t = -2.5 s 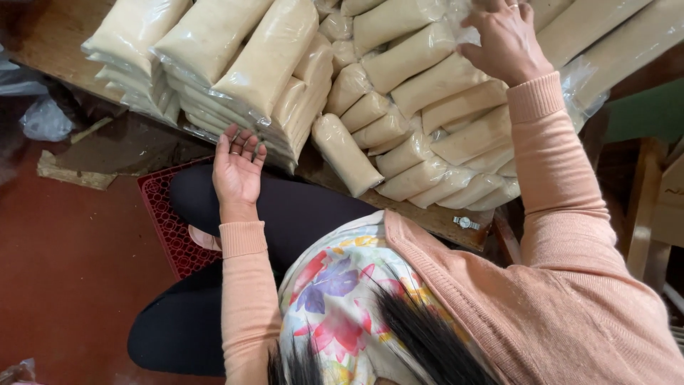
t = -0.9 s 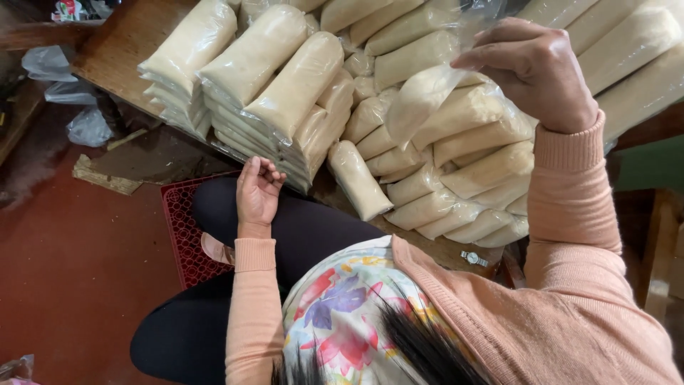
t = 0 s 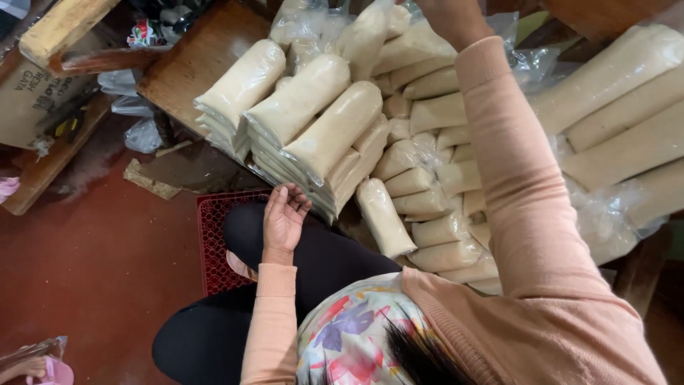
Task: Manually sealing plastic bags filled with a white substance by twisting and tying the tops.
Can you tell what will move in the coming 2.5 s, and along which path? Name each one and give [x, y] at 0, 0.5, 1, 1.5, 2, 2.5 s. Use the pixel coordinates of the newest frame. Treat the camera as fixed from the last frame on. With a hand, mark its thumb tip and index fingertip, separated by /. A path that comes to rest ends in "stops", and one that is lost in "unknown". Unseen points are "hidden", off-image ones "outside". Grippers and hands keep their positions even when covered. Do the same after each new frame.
plastic bag of cream-white filling: hidden hidden hidden [388, 39] [413, 69] [420, 79]
left hand: [284, 190]/[291, 186] [293, 182]/[300, 178] stops

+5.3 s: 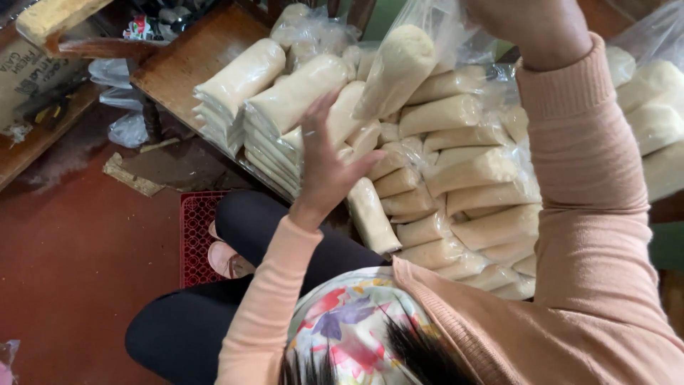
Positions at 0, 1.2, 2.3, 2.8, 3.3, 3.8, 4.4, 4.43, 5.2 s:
plastic bag of cream-white filling: hidden [361, 181] [368, 204] [374, 197] [322, 128] [307, 136] [320, 124] [320, 123] [300, 131]
left hand: [382, 156]/[332, 97] [377, 204]/[348, 176] [393, 225]/[366, 181] [378, 177]/[374, 192] [263, 138]/[271, 129] [260, 145]/[265, 131] [262, 140]/[266, 126] [263, 138]/[267, 124] [265, 132]/[266, 119]

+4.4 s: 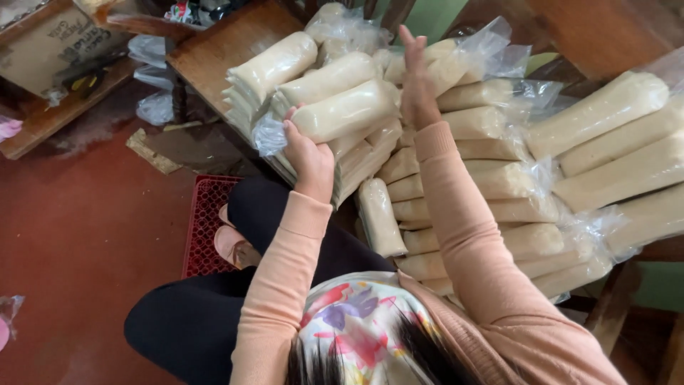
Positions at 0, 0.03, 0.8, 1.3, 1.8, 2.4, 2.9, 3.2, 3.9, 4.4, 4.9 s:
plastic bag of cream-white filling: [344, 110] [344, 109] [324, 111] [336, 99] [381, 60] [374, 86] [379, 88] [378, 92] [379, 105] [368, 134] [357, 193]
left hand: [285, 118]/[291, 105] [286, 117]/[292, 104] [289, 110]/[292, 98] [304, 86]/[314, 73] unknown
right hand: [422, 39]/[398, 23] [435, 39]/[411, 25] [302, 70]/[295, 21] [348, 103]/[343, 46] [345, 100]/[379, 40] [383, 38]/[393, 40] [388, 6]/[392, 1] outside outside/[389, 0] [385, 19]/[380, 25] [373, 104]/[369, 103]

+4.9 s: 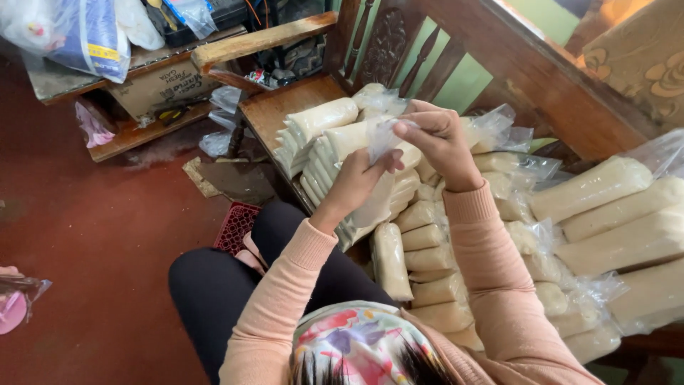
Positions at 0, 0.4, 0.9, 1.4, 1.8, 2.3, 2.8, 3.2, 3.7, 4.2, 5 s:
plastic bag of cream-white filling: [374, 195] [373, 215] [381, 228] [396, 241] [384, 217] [379, 133] [385, 122] [388, 144] [407, 109] [383, 127] [378, 146]
left hand: [398, 150]/[399, 175] [387, 184]/[384, 189] [400, 202]/[394, 216] [422, 215]/[409, 232] [404, 185]/[407, 206] [414, 124]/[403, 140] [409, 73]/[410, 113] [429, 120]/[427, 140] [436, 72]/[434, 99] [395, 105]/[391, 108] [391, 117]/[391, 117]
right hand: [395, 127]/[392, 128] [381, 191]/[395, 188] [470, 201]/[480, 203] [431, 190]/[429, 195] [402, 182]/[423, 174] [385, 73]/[397, 87] [434, 51]/[426, 38] [441, 74]/[404, 63] [446, 88]/[467, 101] [416, 113]/[407, 130] [391, 145]/[385, 147]

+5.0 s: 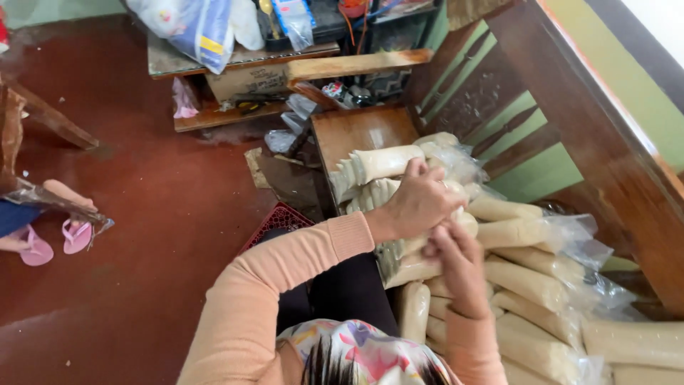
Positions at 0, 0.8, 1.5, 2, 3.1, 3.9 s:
plastic bag of cream-white filling: [433, 227] hidden hidden [436, 220] [447, 220] [446, 227]
right hand: [446, 229]/[439, 227] [477, 201]/[480, 216] [469, 202]/[465, 198] [469, 209]/[471, 203] [465, 206]/[473, 194] [466, 210]/[490, 205]

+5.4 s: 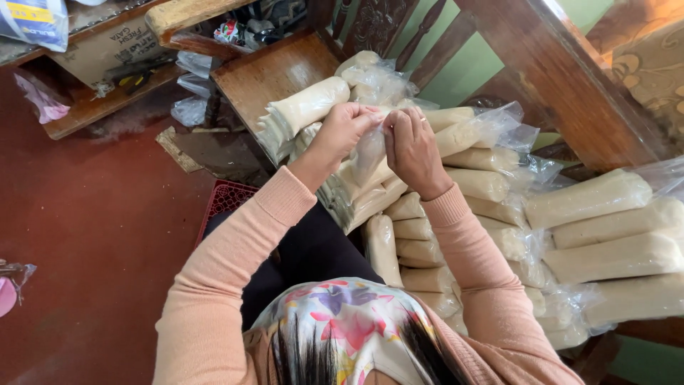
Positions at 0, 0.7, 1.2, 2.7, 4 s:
plastic bag of cream-white filling: [369, 155] [375, 159] [382, 157] [380, 161] [387, 155]
left hand: [384, 116]/[382, 120] [393, 140]/[393, 126] [393, 137]/[391, 132] [391, 134]/[396, 122] [398, 129]/[400, 123]
right hand: [385, 125]/[387, 124] [399, 126]/[396, 125] [402, 128]/[400, 127] [403, 122]/[402, 122] [407, 122]/[406, 114]

